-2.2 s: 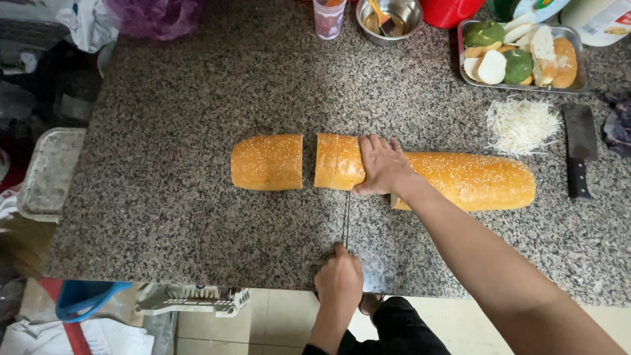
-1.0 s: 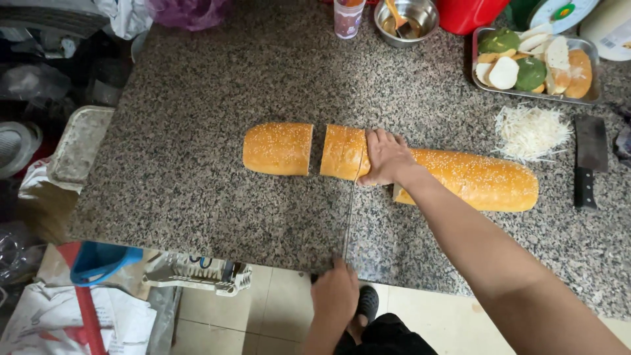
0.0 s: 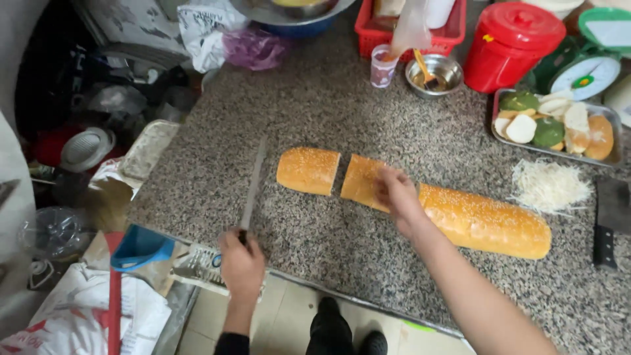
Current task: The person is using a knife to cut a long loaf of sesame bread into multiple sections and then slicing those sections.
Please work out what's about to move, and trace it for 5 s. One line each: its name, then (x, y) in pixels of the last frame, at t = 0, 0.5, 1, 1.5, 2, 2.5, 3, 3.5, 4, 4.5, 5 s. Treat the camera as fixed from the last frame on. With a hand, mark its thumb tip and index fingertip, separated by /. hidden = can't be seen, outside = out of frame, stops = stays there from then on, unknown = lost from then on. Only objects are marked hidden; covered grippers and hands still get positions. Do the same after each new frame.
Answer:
long bread knife with black handle: (250, 202) (243, 187) (248, 181) stops
sesame bread section with two cut ends: (370, 183) (370, 183) (364, 186) (370, 193) (402, 153) (434, 131) (443, 119) (440, 126) stops
short sesame bread piece with rounded end: (308, 171) (308, 171) (308, 171) (308, 171) (308, 171) (308, 171) (308, 171) (308, 171) (303, 176) (327, 175) (357, 180)
left hand: (251, 235)/(240, 233) (236, 204)/(223, 200) (382, 153)/(373, 149) (402, 174)/(388, 164) (434, 122)/(416, 117) (470, 105)/(450, 106) (461, 103)/(457, 103) (346, 128)/(345, 129) (312, 151)/(308, 157) (308, 162)/(313, 174) (340, 196)/(348, 199)
right hand: (382, 170)/(380, 175) (395, 195)/(383, 197) (392, 211)/(365, 216) (402, 205)/(376, 208) (435, 156)/(405, 156) (470, 126)/(442, 130) (451, 142)/(430, 140) (436, 130)/(403, 132) (316, 197)/(312, 198) (355, 166)/(347, 170) (362, 150)/(369, 154)

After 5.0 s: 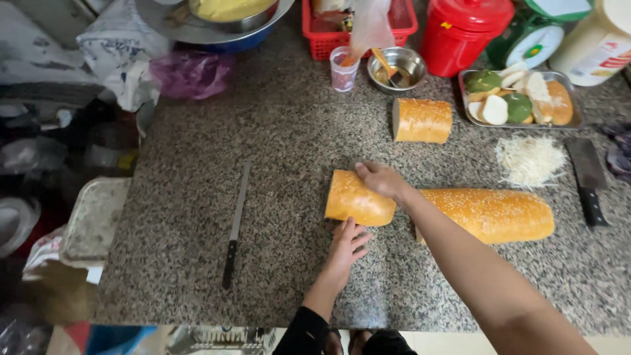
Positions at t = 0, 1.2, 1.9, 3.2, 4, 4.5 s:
long bread knife with black handle: (237, 225) (318, 207) (355, 207) (375, 204) (353, 211) (357, 209)
left hand: (346, 219)/(350, 217) (310, 232)/(307, 240) (350, 239)/(338, 232) (374, 244)/(364, 237) (349, 244)/(339, 242) (349, 245)/(340, 247)
right hand: (357, 164)/(362, 165) (355, 247)/(360, 238) (365, 262)/(371, 251) (393, 234)/(395, 230) (347, 227)/(362, 168) (343, 233)/(360, 169)

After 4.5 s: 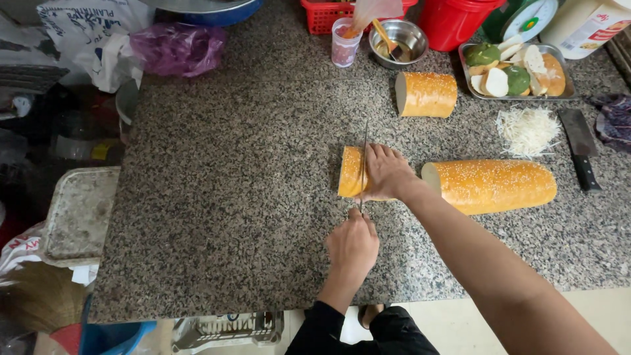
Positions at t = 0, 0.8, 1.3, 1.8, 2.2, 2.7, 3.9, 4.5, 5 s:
long bread knife with black handle: (363, 184) (361, 184) (362, 181) (361, 178) (361, 177) (360, 195) (358, 207) (358, 192) (357, 194)
left hand: (366, 215)/(356, 219) (365, 216)/(357, 220) (365, 216)/(357, 219) (366, 214)/(355, 214) (366, 213)/(355, 214) (365, 227)/(355, 225) (363, 234)/(353, 234) (363, 219)/(354, 222) (364, 218)/(353, 218)

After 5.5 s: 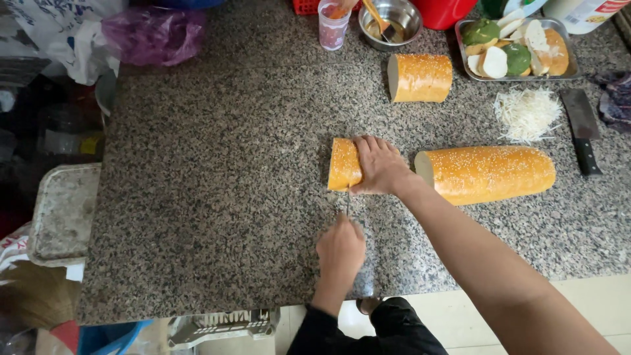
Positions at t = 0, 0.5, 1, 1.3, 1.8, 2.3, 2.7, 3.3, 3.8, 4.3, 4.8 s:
long bread knife with black handle: (348, 197) (347, 205) (345, 204) (344, 207) (344, 210) (345, 203) (344, 212) (341, 249) (337, 261) (341, 220) (376, 179)
left hand: (354, 224)/(346, 227) (356, 234)/(341, 233) (352, 232)/(342, 235) (350, 232)/(339, 232) (352, 240)/(339, 239) (350, 234)/(340, 238) (350, 243)/(340, 246) (347, 279)/(329, 267) (339, 299)/(330, 299) (342, 254)/(332, 248) (378, 213)/(364, 208)
right hand: (352, 196)/(356, 135) (352, 197)/(357, 135) (352, 197)/(357, 135) (351, 197)/(357, 134) (351, 197)/(357, 136) (351, 198)/(357, 137) (351, 197)/(356, 136) (350, 198)/(354, 137) (351, 196)/(353, 137) (381, 205)/(394, 135) (400, 210)/(424, 145)

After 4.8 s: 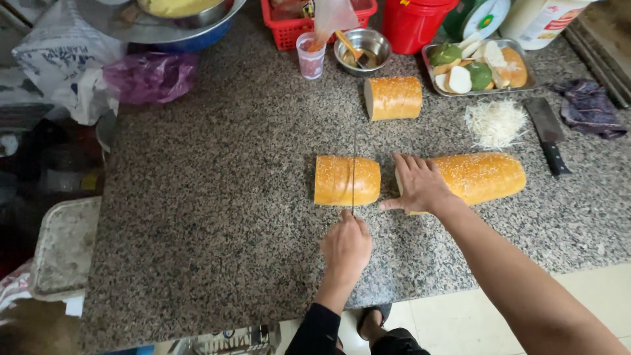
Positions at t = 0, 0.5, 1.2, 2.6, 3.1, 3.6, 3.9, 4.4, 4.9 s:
long bread knife with black handle: (353, 185) (350, 186) (349, 186) (349, 210) (350, 206) (347, 205) stops
left hand: (357, 217)/(345, 214) (356, 218)/(346, 220) (356, 217)/(345, 219) (357, 236)/(348, 238) (357, 230)/(347, 232) (355, 230)/(347, 234) stops
right hand: (379, 213)/(396, 151) (347, 212)/(350, 149) stops

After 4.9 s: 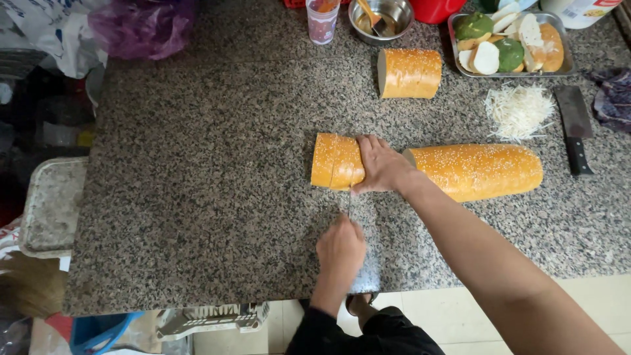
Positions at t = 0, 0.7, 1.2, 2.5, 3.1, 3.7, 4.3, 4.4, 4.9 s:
long bread knife with black handle: (349, 197) (350, 199) (349, 194) (349, 201) (342, 238) (339, 238) (266, 233) (248, 212) (264, 151)
left hand: (355, 224)/(345, 226) (354, 224)/(346, 226) (355, 221)/(346, 226) (353, 231)/(345, 237) (346, 268)/(333, 265) (345, 274)/(334, 274) (260, 270)/(251, 266) (249, 246)/(234, 238) (259, 173)/(241, 162)
right hand: (355, 198)/(361, 135) (354, 198)/(362, 136) (355, 199)/(361, 136) (354, 201)/(362, 136) (353, 204)/(363, 133) (356, 197)/(380, 159) (377, 173)/(371, 182) (380, 174)/(368, 187) (372, 172)/(349, 184)

